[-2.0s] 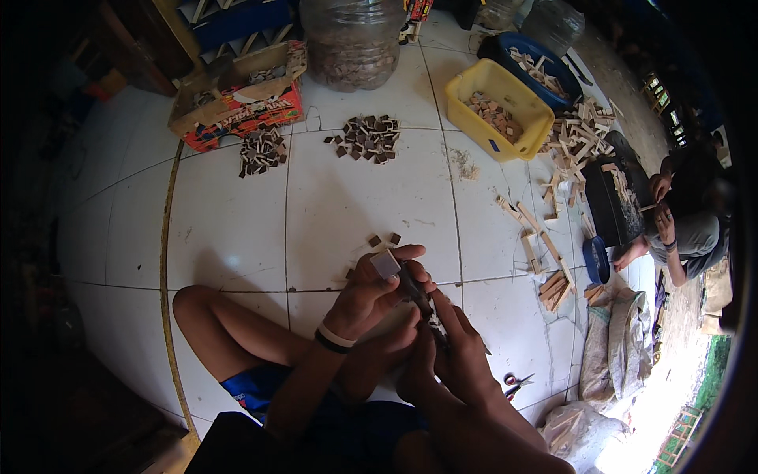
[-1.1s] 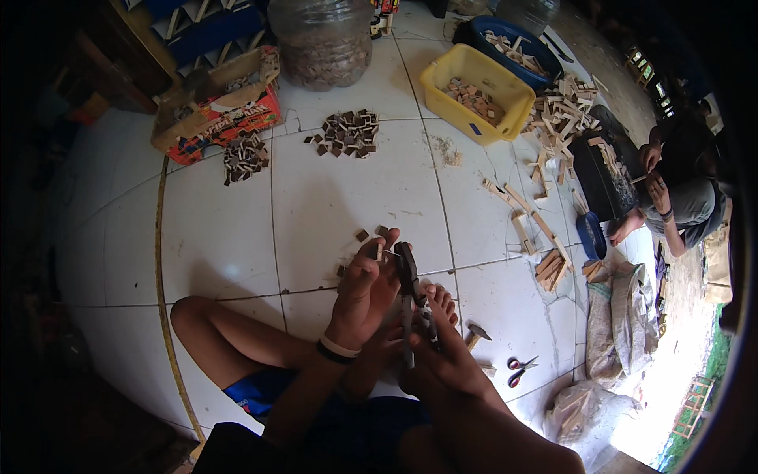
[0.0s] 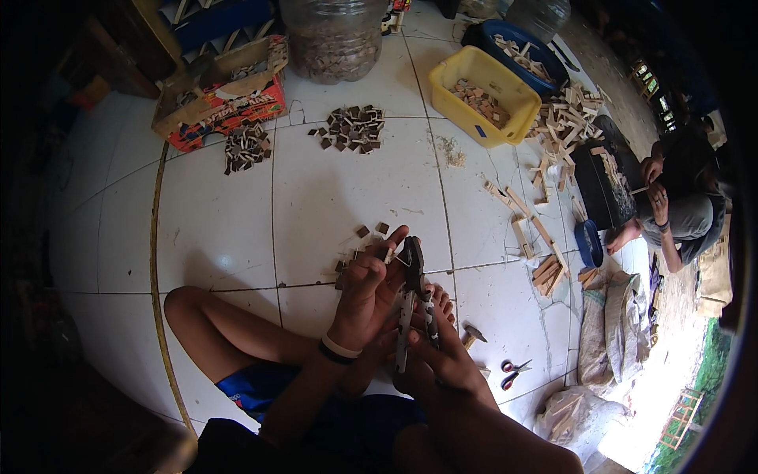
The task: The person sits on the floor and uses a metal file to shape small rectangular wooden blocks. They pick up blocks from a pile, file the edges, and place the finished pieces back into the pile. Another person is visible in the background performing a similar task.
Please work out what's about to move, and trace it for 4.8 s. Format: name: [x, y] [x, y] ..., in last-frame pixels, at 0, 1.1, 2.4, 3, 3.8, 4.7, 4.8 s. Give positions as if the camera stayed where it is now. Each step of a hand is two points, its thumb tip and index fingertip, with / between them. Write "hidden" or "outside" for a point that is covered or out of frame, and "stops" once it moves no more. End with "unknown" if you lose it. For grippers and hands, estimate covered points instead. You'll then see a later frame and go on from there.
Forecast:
metal pliers with worn white handles: [415, 290] [445, 275] [424, 279] [422, 283] [415, 288] [431, 286] [424, 291]
small square wooden block with a wire pin: hidden hidden [389, 227] [401, 242] [397, 242] [373, 238] [377, 242]
left hand: [375, 266]/[390, 247] [380, 249]/[393, 237] [387, 232]/[385, 216] [398, 252]/[393, 233] [394, 247]/[394, 228] [371, 238]/[378, 233] [374, 241]/[380, 236]
right hand: [410, 336]/[420, 297] [427, 304]/[436, 294] [414, 314]/[409, 305] [412, 318]/[415, 303] [411, 318]/[418, 285] [430, 316]/[440, 274] [424, 321]/[430, 279]

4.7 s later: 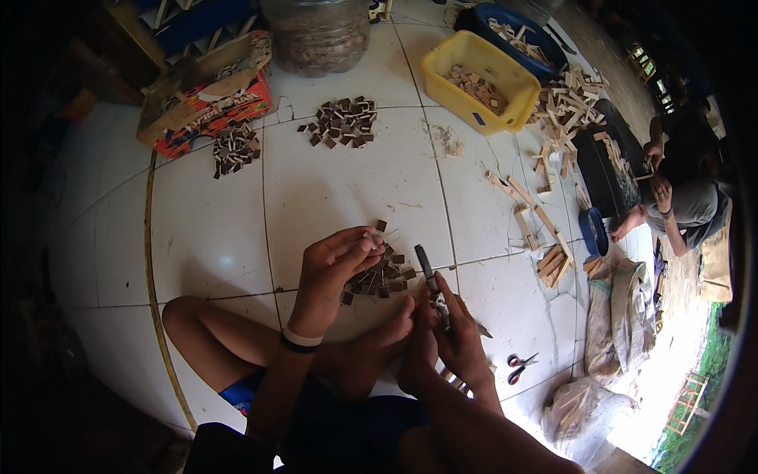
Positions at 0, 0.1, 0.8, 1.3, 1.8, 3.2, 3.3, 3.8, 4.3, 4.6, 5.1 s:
metal pliers with worn white handles: [432, 286] [426, 290] [426, 298] [422, 295] [424, 294] [402, 298] [402, 299] [410, 280] [415, 286] [416, 286] [433, 277]
small square wooden block with a wire pin: [370, 239] [373, 243] [381, 247] [378, 252] [380, 252] [360, 264] [360, 260] [373, 252] [385, 247] [385, 247] [379, 254]
left hand: [367, 240]/[374, 233] [370, 243]/[377, 236] [379, 254]/[384, 246] [391, 266]/[395, 259] [391, 260]/[399, 266] [372, 272]/[382, 255] [364, 275]/[376, 251] [363, 260]/[375, 239] [378, 259]/[387, 235] [380, 258]/[386, 235] [399, 267]/[403, 246]
right hand: [432, 316]/[441, 273] [426, 322]/[431, 278] [427, 329]/[432, 285] [422, 327]/[426, 283] [422, 325]/[428, 281] [418, 326]/[402, 276] [417, 325]/[401, 277] [406, 325]/[411, 276] [409, 330]/[413, 294] [409, 328]/[414, 292] [412, 326]/[429, 296]

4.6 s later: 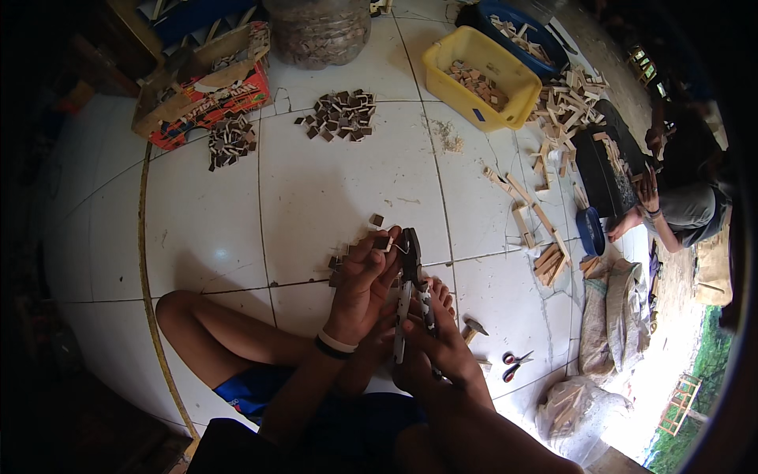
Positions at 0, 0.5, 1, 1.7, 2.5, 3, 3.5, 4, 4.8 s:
metal pliers with worn white handles: [412, 282] [429, 273] [438, 263] [429, 282] [397, 275] [391, 274] [403, 269] [417, 265] [425, 265]
small square wooden block with a wire pin: [383, 243] [376, 250] [370, 257] [311, 156] [277, 97] hidden hidden hidden hidden
left hand: [377, 253]/[384, 230] [396, 263]/[400, 242] [364, 258]/[376, 237] [322, 231]/[324, 224] [285, 168]/[282, 147] [283, 122]/[280, 94] [293, 111]/[299, 96] [346, 232]/[342, 202] [335, 260]/[329, 255]
right hand: [405, 324]/[411, 288] [408, 322]/[425, 293] [422, 291]/[434, 282] [420, 310]/[415, 299] [395, 309]/[421, 278] [392, 315]/[410, 287] [400, 318]/[393, 292] [417, 299]/[407, 284] [408, 310]/[406, 282]

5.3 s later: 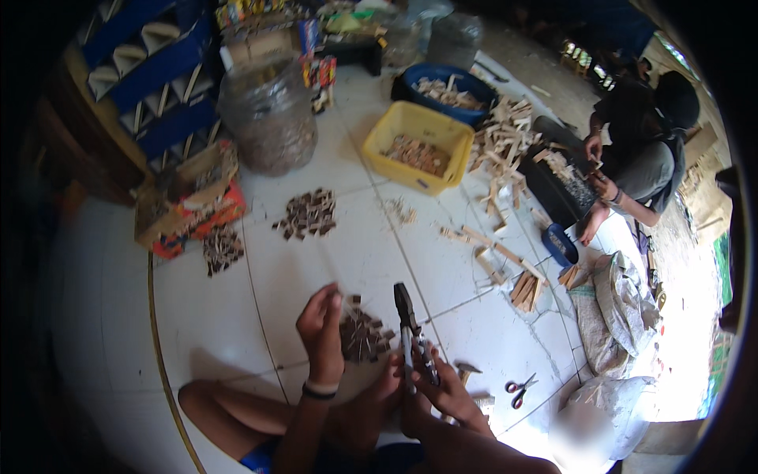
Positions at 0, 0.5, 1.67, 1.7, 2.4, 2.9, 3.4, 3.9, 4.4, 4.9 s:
small square wooden block with a wire pin: [336, 289] [360, 282] [379, 284] [379, 284] [370, 292] [337, 296] [351, 306] [343, 305] stops
left hand: [337, 297]/[333, 285] [361, 289]/[358, 283] [380, 290]/[375, 286] [379, 290]/[374, 283] [371, 299]/[367, 279] [333, 300]/[345, 290] [350, 310]/[362, 304] [341, 311]/[353, 300] stops
right hand: [411, 376]/[404, 355] [413, 372]/[408, 350] [419, 367]/[416, 339] [419, 368]/[416, 339] [420, 364]/[422, 322] [430, 371]/[427, 333] [424, 375]/[420, 338] [420, 375]/[415, 338] stops

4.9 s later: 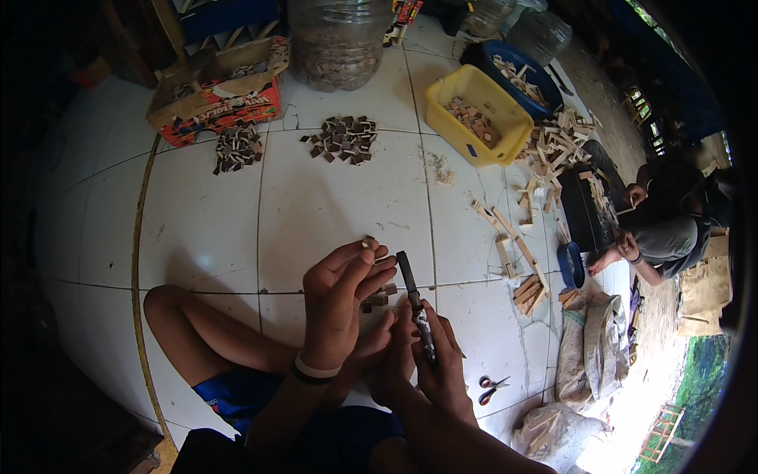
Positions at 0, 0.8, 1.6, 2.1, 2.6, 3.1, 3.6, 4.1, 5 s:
metal pliers with worn white handles: [416, 303] [398, 328] [402, 308] [405, 299] [409, 297] [409, 297] [406, 301] [395, 301] [439, 304]
small square wooden block with a wire pin: [368, 244] [377, 278] [382, 256] [378, 243] [384, 255] [384, 256] [383, 263] [361, 261] hidden
left hand: [366, 252]/[377, 245] [378, 285]/[401, 278] [374, 273]/[404, 239] [368, 249]/[381, 232] [379, 261]/[389, 245] [383, 264]/[388, 247] [379, 268]/[385, 251] [360, 269]/[367, 247] [314, 276]/[314, 263]
right hand: [414, 344]/[422, 305] [404, 378]/[394, 342] [408, 346]/[408, 308] [398, 355]/[404, 312] [402, 356]/[398, 315] [403, 356]/[400, 317] [388, 356]/[386, 338] [395, 339]/[406, 313] [429, 336]/[427, 326]

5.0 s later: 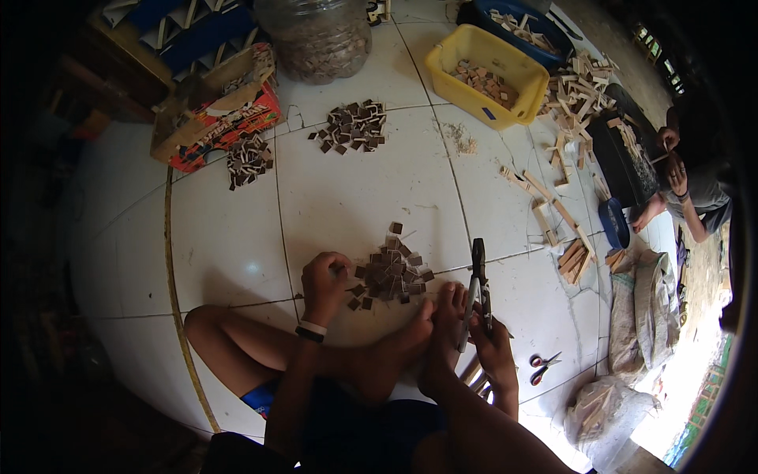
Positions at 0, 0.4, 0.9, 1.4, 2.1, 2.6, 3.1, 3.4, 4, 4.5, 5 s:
metal pliers with worn white handles: [480, 284] [458, 278] [443, 275] [444, 275] [449, 274] [449, 273] [435, 256] [428, 248] [431, 278] stops
small square wooden block with a wire pin: hidden [336, 265] [395, 225] [409, 228] [413, 225] [420, 224] [404, 211] [377, 208] [374, 239] stops
left hand: [348, 272]/[346, 259] [336, 266]/[335, 260] [396, 229]/[395, 216] [415, 232]/[415, 226] [420, 229]/[418, 221] [422, 239]/[416, 205] [404, 221]/[400, 193] [378, 215]/[372, 190] [368, 233]/[376, 221] stops
right hand: [472, 320]/[470, 309] [456, 318]/[460, 299] [443, 323]/[455, 287] [444, 318]/[455, 281] [443, 315]/[458, 277] [439, 330]/[450, 290] [444, 314]/[453, 258] [437, 297]/[448, 244] [447, 325]/[445, 279] [440, 324]/[436, 280] [443, 321]/[438, 280]

